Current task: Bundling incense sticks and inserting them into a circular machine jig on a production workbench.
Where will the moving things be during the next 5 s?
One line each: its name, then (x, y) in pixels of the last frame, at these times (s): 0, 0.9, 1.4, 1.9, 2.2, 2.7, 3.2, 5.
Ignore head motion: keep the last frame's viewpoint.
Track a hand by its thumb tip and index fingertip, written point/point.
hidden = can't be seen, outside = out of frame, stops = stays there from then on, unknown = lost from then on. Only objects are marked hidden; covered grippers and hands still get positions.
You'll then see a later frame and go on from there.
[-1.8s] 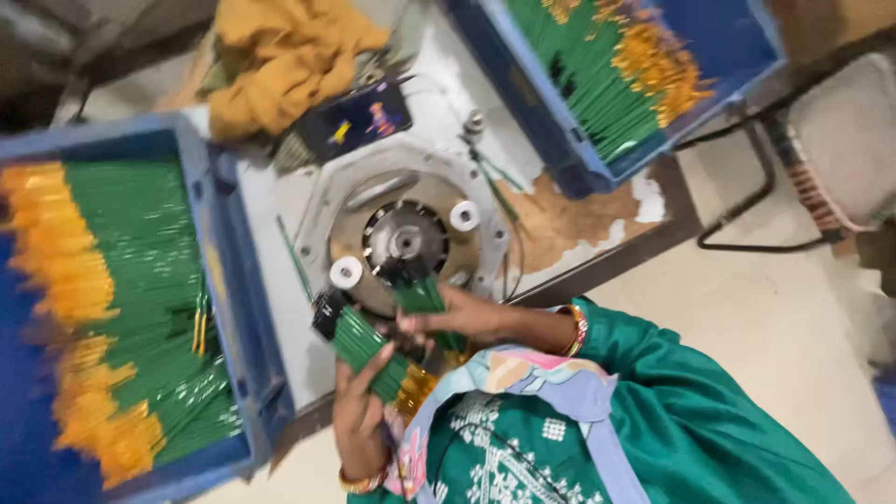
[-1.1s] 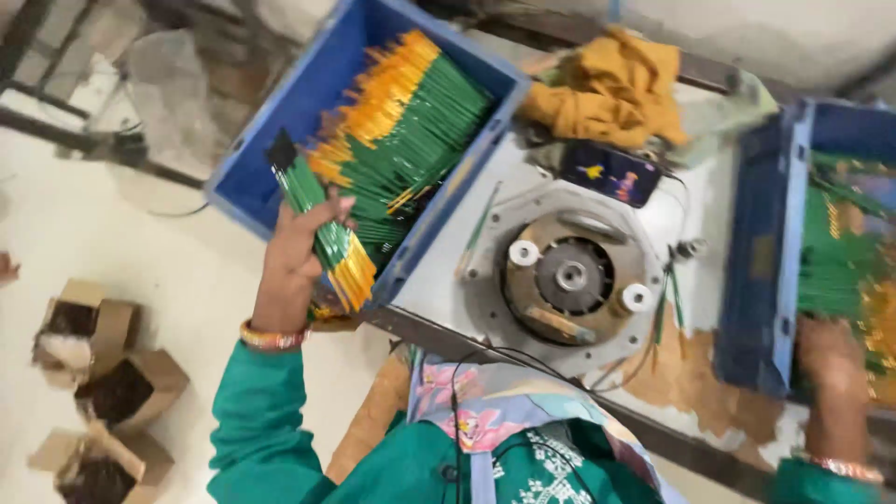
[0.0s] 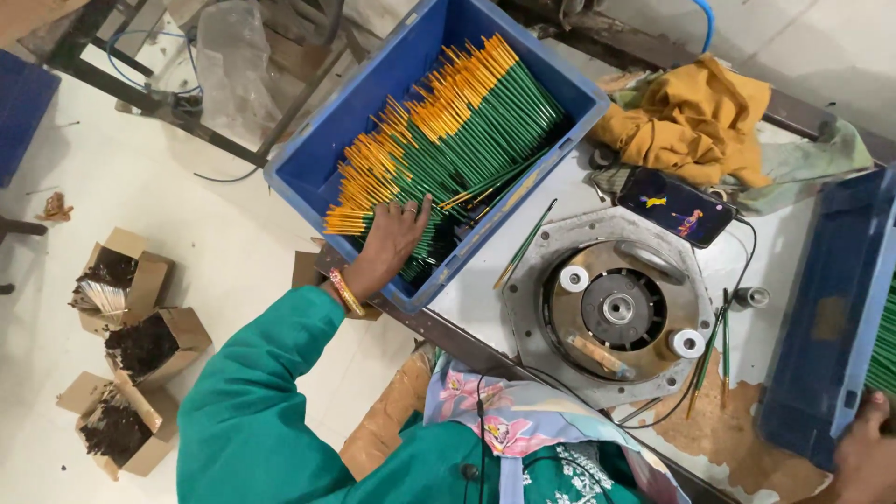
left hand: (404, 225)/(428, 193) (410, 229)/(436, 185) (407, 235)/(409, 236) (408, 230)/(414, 225) (412, 232)/(423, 224) (430, 220)/(440, 214) (419, 226)/(430, 220) unknown
right hand: (868, 414)/(878, 430) (874, 410)/(872, 418) (875, 405)/(882, 412) (632, 445)/(617, 395) (572, 480)/(514, 437) outside/(488, 488) outside/(460, 475) (579, 397)/(590, 390)

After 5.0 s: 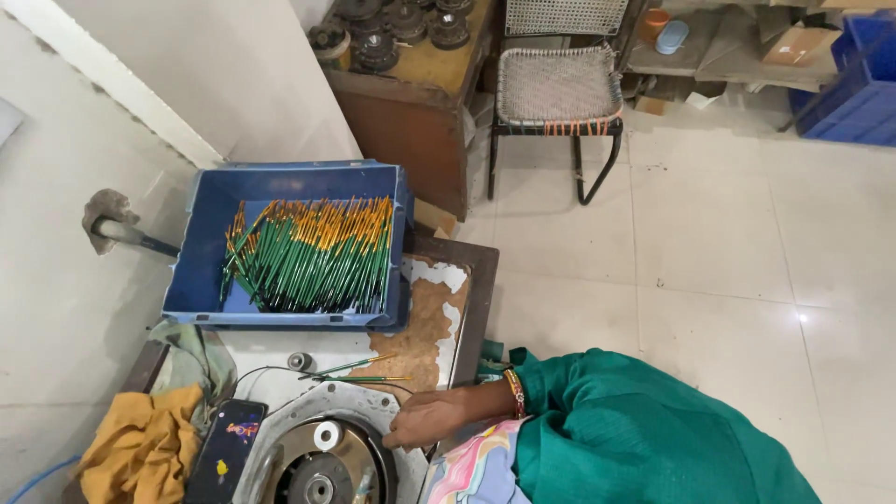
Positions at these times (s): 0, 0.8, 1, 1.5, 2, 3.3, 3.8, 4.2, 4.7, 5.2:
large bundle of green sticks with orange and black ends: hidden hidden hidden (367, 470) outside outside outside outside outside outside
small bunch of green sticks with orange tips: hidden hidden hidden hidden (303, 365) (302, 361) (322, 410) (328, 413) (337, 452) (331, 411)
right hand: (411, 455)/(404, 442) outside outside (295, 476)/(272, 444) (298, 355)/(308, 357) (293, 376)/(300, 370) (319, 417)/(310, 415) (332, 412)/(320, 415) (345, 448)/(338, 447) (343, 414)/(320, 410)

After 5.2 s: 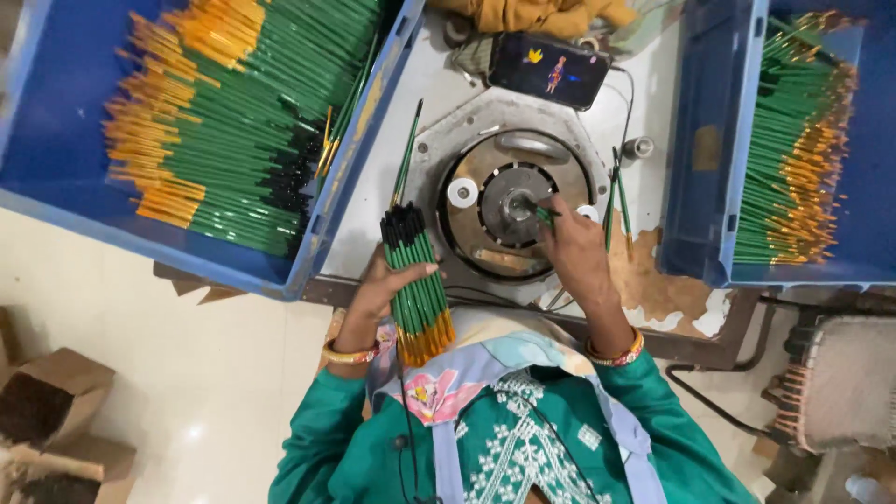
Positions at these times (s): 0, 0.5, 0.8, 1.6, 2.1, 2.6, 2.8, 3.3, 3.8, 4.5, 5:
large bundle of green sticks with orange and black ends: (416, 286) (439, 284) (427, 279) (432, 281) (421, 258) (433, 272) (448, 269) (428, 281) (432, 283) (420, 290) (433, 289)
small bunch of green sticks with orange tips: (542, 213) (569, 212) (577, 228) (536, 216) (618, 229) (545, 197) (552, 209) (542, 205) (538, 221) (545, 212) (554, 213)
left hand: (429, 263)/(424, 240) (461, 277)/(452, 248) (455, 269)/(448, 245) (453, 269)/(445, 248) (445, 253)/(435, 232) (447, 264)/(444, 245) (468, 278)/(462, 244) (439, 256)/(437, 241) (452, 270)/(443, 238) (445, 272)/(442, 245) (456, 279)/(451, 260)
right hand: (537, 226)/(545, 201) (548, 205)/(548, 200) (562, 232)/(564, 225) (539, 225)/(536, 199) (601, 222)/(606, 214) (546, 214)/(540, 190) (549, 218)/(548, 178) (547, 221)/(552, 190) (541, 230)/(541, 200) (536, 217)/(551, 206) (537, 222)/(534, 198)

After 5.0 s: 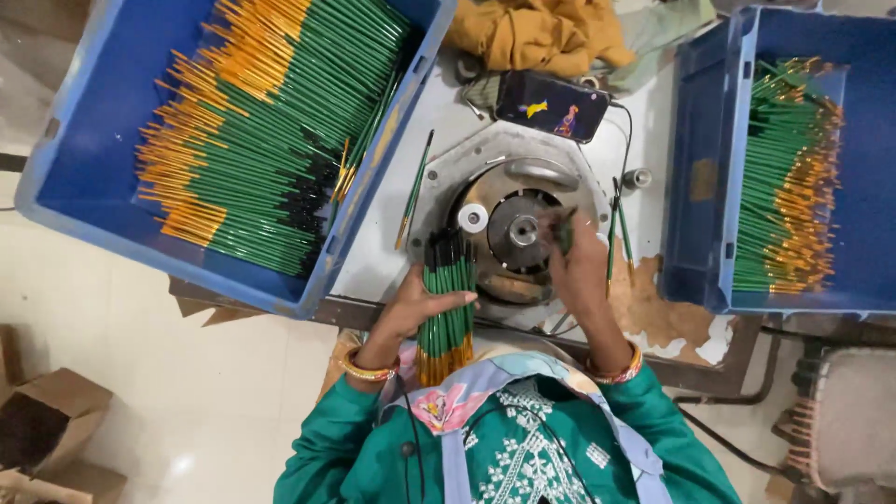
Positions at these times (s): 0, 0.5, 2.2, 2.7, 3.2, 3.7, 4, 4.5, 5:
large bundle of green sticks with orange and black ends: (447, 307) (437, 300) (376, 354) (470, 300) (448, 303) (475, 302) (451, 327) (427, 314) (455, 320)
small bunch of green sticks with orange tips: (564, 234) (545, 237) hidden hidden hidden hidden hidden hidden hidden
small bunch of green sticks with orange tips: hidden hidden hidden hidden hidden hidden (530, 303) (556, 247) (573, 278)
left hand: (470, 298)/(464, 279) (456, 282)/(454, 268) (374, 310)/(379, 284) (488, 286)/(477, 263) (462, 292)/(456, 267) (494, 305)/(484, 270) (478, 316)/(470, 296) (436, 284)/(433, 276) (479, 316)/(469, 280)
right hand: (548, 242)/(545, 220) (558, 258)/(557, 233) unknown

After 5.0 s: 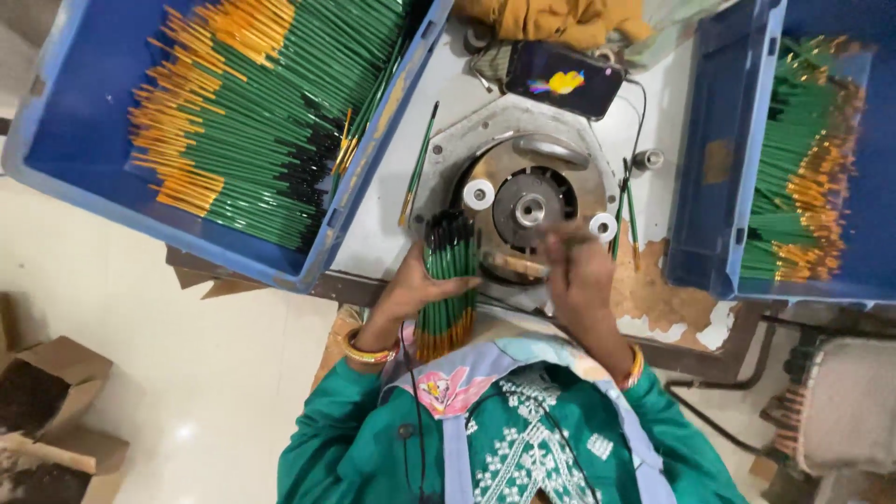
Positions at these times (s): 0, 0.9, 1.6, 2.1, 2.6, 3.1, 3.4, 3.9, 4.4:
large bundle of green sticks with orange and black ends: (448, 287) (426, 285) (424, 267) (431, 286) (447, 282) (433, 272) (438, 284) stops
small bunch of green sticks with orange tips: (567, 245) (536, 209) (655, 207) (543, 219) (509, 258) (550, 211) (576, 241) (566, 223) (544, 233)
left hand: (472, 282)/(463, 247) (441, 261)/(435, 244) (454, 257)/(443, 246) (446, 266)/(439, 249) (474, 286)/(460, 252) (445, 254)/(445, 242) (459, 271)/(451, 248) (453, 258)/(449, 246) (455, 272)/(450, 256)
right hand: (541, 239)/(538, 228) (533, 211)/(532, 201) (629, 211)/(622, 210) (550, 224)/(545, 201) (532, 242)/(533, 229) (550, 230)/(548, 209) (549, 231)/(542, 213) (583, 229)/(584, 212) (543, 232)/(538, 208)

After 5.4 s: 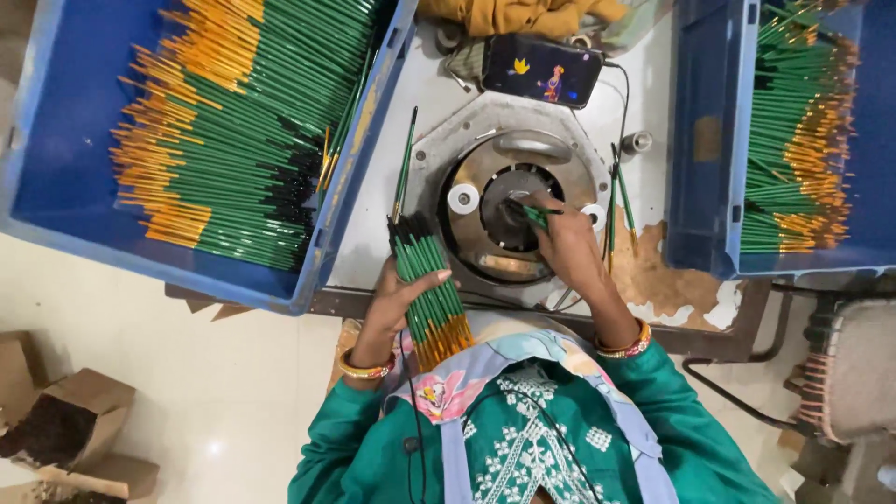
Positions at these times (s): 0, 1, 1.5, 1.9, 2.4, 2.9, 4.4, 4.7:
large bundle of green sticks with orange and black ends: (427, 291) (425, 294) (441, 282) (436, 286) (443, 289) (431, 275) (429, 291) (445, 290)
small bunch of green sticks with orange tips: (535, 216) (525, 222) (494, 257) (536, 224) (535, 248) (588, 233) (522, 218) (492, 271)
left hand: (444, 279)/(438, 260) (437, 275)/(434, 256) (467, 286)/(458, 265) (455, 265)/(447, 250) (462, 279)/(457, 263) (457, 269)/(450, 254) (444, 278)/(440, 263) (468, 292)/(464, 267)
right hand: (534, 230)/(528, 206) (536, 232)/(539, 200) (503, 264)/(513, 229) (551, 250)/(552, 215) (541, 247)/(528, 215) (555, 237)/(558, 219) (529, 238)/(525, 207) (517, 272)/(513, 245)

